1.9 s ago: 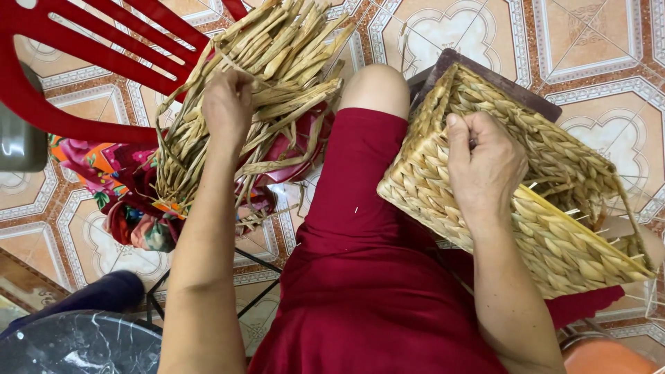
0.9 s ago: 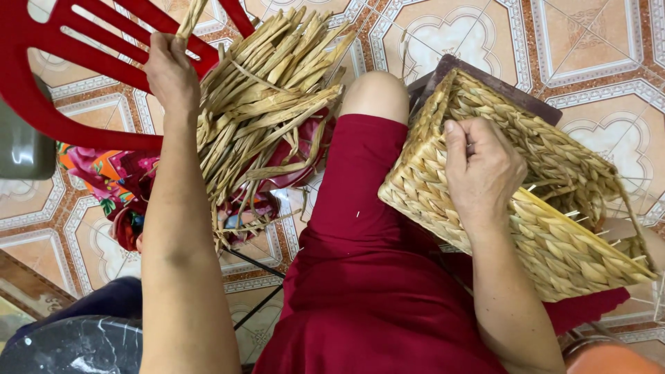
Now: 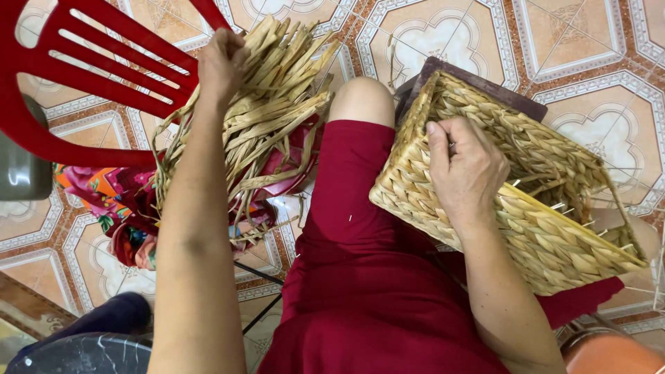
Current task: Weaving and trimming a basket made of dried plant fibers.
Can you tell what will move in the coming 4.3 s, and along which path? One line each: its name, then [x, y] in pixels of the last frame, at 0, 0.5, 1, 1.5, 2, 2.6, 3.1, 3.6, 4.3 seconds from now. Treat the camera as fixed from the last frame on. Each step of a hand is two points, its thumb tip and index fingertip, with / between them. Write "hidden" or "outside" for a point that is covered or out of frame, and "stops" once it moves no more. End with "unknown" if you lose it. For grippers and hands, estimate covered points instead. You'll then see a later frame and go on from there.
bundle of dried plant stalks: [249, 112] [251, 111] [251, 111] [238, 104] [237, 106] [223, 103] [215, 100] [220, 101] [227, 111]
left hand: [244, 51]/[245, 49] outside/[194, 3] unknown
right hand: [433, 123]/[439, 137] [438, 121]/[443, 134] [439, 121]/[444, 135] [438, 123]/[445, 137] [439, 122]/[445, 138] [444, 125]/[449, 138] stops

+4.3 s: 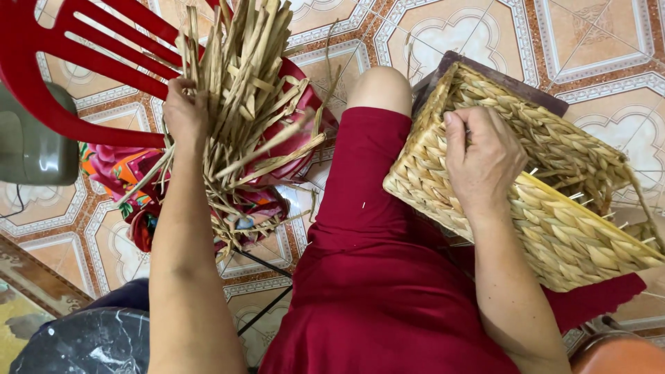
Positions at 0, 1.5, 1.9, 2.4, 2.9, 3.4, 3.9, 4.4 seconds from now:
long tan dried fiber strand: hidden [136, 63] [206, 76] [316, 95] [476, 124] [529, 117] [467, 110] [468, 94]
left hand: [201, 91]/[192, 86] outside unknown
right hand: [450, 112]/[457, 126] [452, 111]/[460, 124] [454, 113]/[459, 117] [436, 147]/[439, 116] [503, 239]/[475, 228] [589, 328]/[562, 322] outside outside

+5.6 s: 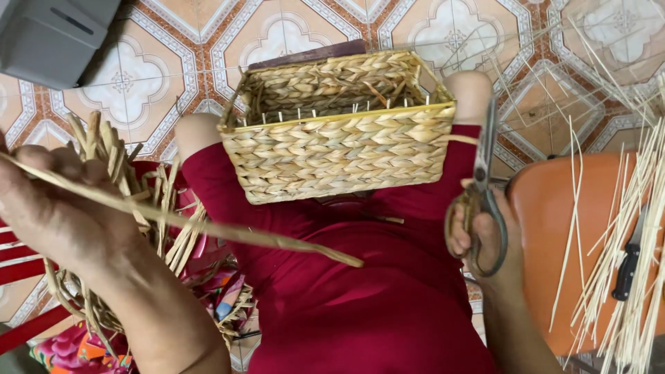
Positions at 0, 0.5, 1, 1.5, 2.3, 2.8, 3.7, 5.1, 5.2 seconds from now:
long tan dried fiber strand: [171, 218] [273, 233] [298, 254] [308, 254] [322, 262] [332, 254] [321, 264] [133, 243] [212, 248]
metal scissors: [480, 187] [530, 186] [571, 210] [572, 218] stops
left hand: outside/[20, 145] [289, 139]/[302, 114] [342, 170]/[352, 142] [356, 170]/[354, 150] [377, 166]/[366, 158] [370, 167]/[363, 170] [367, 170]/[360, 166] [40, 129]/[62, 136] [161, 116]/[186, 127]
right hand: [480, 217]/[462, 186] [511, 209]/[534, 179] [547, 223]/[574, 214] [573, 208]/[585, 197] [389, 161]/[396, 149] [390, 152]/[391, 148] [404, 121]/[397, 122] unknown

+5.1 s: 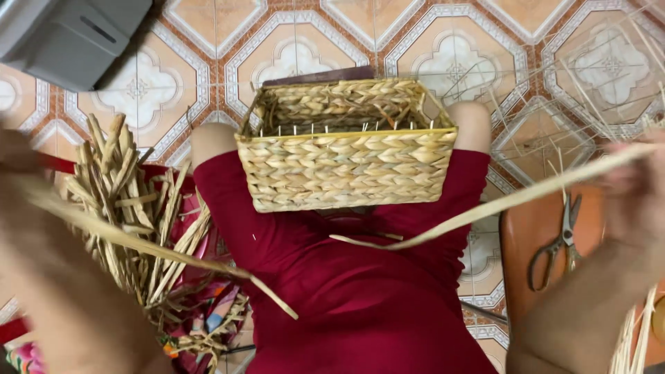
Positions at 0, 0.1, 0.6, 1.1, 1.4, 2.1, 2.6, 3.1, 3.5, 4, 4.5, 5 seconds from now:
long tan dried fiber strand: [135, 244] [214, 252] [346, 239] [331, 225] [343, 222] [343, 236] [361, 237] [363, 237] [358, 237] [325, 247] [317, 245] [313, 246]
pale thin fiber strip: hidden [460, 207] [379, 215] [353, 192] [361, 194] [363, 199] [383, 208] [390, 206] [385, 206] [362, 191] [365, 194] [371, 189]
metal scissors: [564, 239] [564, 239] [564, 239] [564, 239] [575, 243] [604, 270] [422, 201] [402, 194] [409, 190] [481, 180] [462, 186] [460, 185]
left hand: [61, 128]/[81, 136] [179, 123]/[200, 134] [413, 184]/[412, 180] [364, 166]/[356, 168] [371, 162]/[371, 159] [368, 174]/[369, 170] [385, 179]/[389, 177] [387, 177]/[389, 178] [381, 179]/[385, 177] [347, 202]/[349, 193] [348, 202]/[351, 191] [355, 193]/[357, 186]

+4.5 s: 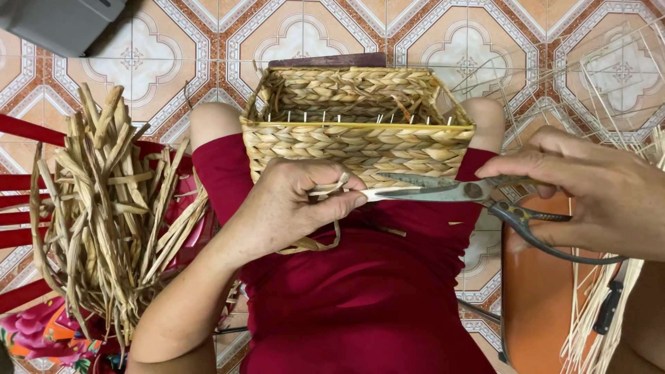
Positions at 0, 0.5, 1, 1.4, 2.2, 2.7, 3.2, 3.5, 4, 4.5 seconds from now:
long tan dried fiber strand: [322, 245] [316, 245] [391, 147] [364, 208] [353, 213] [353, 217] [353, 229] [356, 225] [357, 214] [362, 213]
pale thin fiber strip: [376, 194] [381, 189] [248, 249] [322, 170] [323, 172] [318, 173] [327, 191] [327, 187] [317, 184] [318, 177]
metal scissors: [480, 192] [478, 191] [414, 152] [431, 127] [375, 186] [375, 186] [424, 150] [415, 151] [421, 152] [376, 188]
left hand: [357, 202]/[361, 190] [364, 192]/[367, 184] [376, 175]/[382, 136] [362, 183]/[368, 165] [364, 173]/[359, 182] [358, 174]/[361, 178] [361, 189]/[378, 212] [368, 192]/[378, 202] [362, 184]/[364, 182] [359, 175]/[362, 173]
right hand: [513, 234]/[481, 170] [501, 230]/[475, 178] [375, 182]/[409, 140] [400, 158]/[418, 114] [361, 215]/[372, 178] [362, 215]/[373, 180] [399, 195]/[406, 149] [384, 182]/[400, 142] [397, 179]/[414, 145] [368, 226]/[372, 189]

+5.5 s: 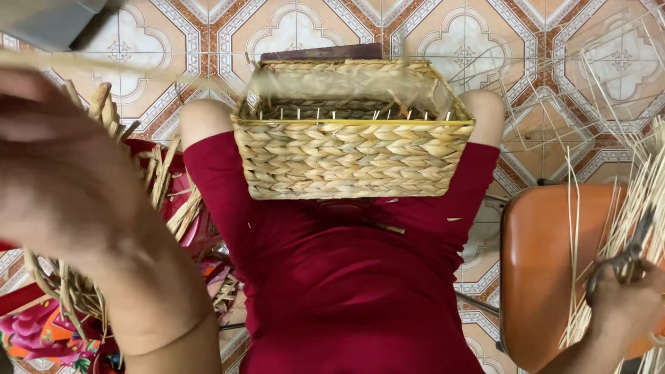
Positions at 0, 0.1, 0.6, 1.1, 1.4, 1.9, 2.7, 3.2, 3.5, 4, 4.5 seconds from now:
long tan dried fiber strand: [135, 71] [200, 78] [361, 97] [352, 13] [479, 184] [446, 154] [409, 186] [366, 195] [374, 162] [355, 177] [349, 184]
pale thin fiber strip: hidden hidden hidden hidden hidden [225, 157] [308, 93] stops
metal scissors: [629, 260] [620, 261] [588, 270] [594, 261] stops
left hand: outside/[34, 90] [17, 75]/[58, 75] [354, 98]/[352, 98] [365, 38]/[352, 46] [452, 168]/[439, 173] [358, 147]/[351, 141] [313, 172]/[308, 165] [312, 178]/[308, 168] [288, 153]/[268, 137] [338, 162]/[342, 158] [315, 161]/[329, 155]
right hand: [602, 269]/[633, 268] [597, 282]/[622, 281] [567, 279]/[601, 275] [610, 267]/[647, 262] [493, 210]/[519, 175] [623, 165]/[624, 157] [541, 203]/[537, 197] [375, 197]/[367, 185] [380, 172]/[372, 168] [368, 187]/[365, 188] [374, 201]/[368, 202]

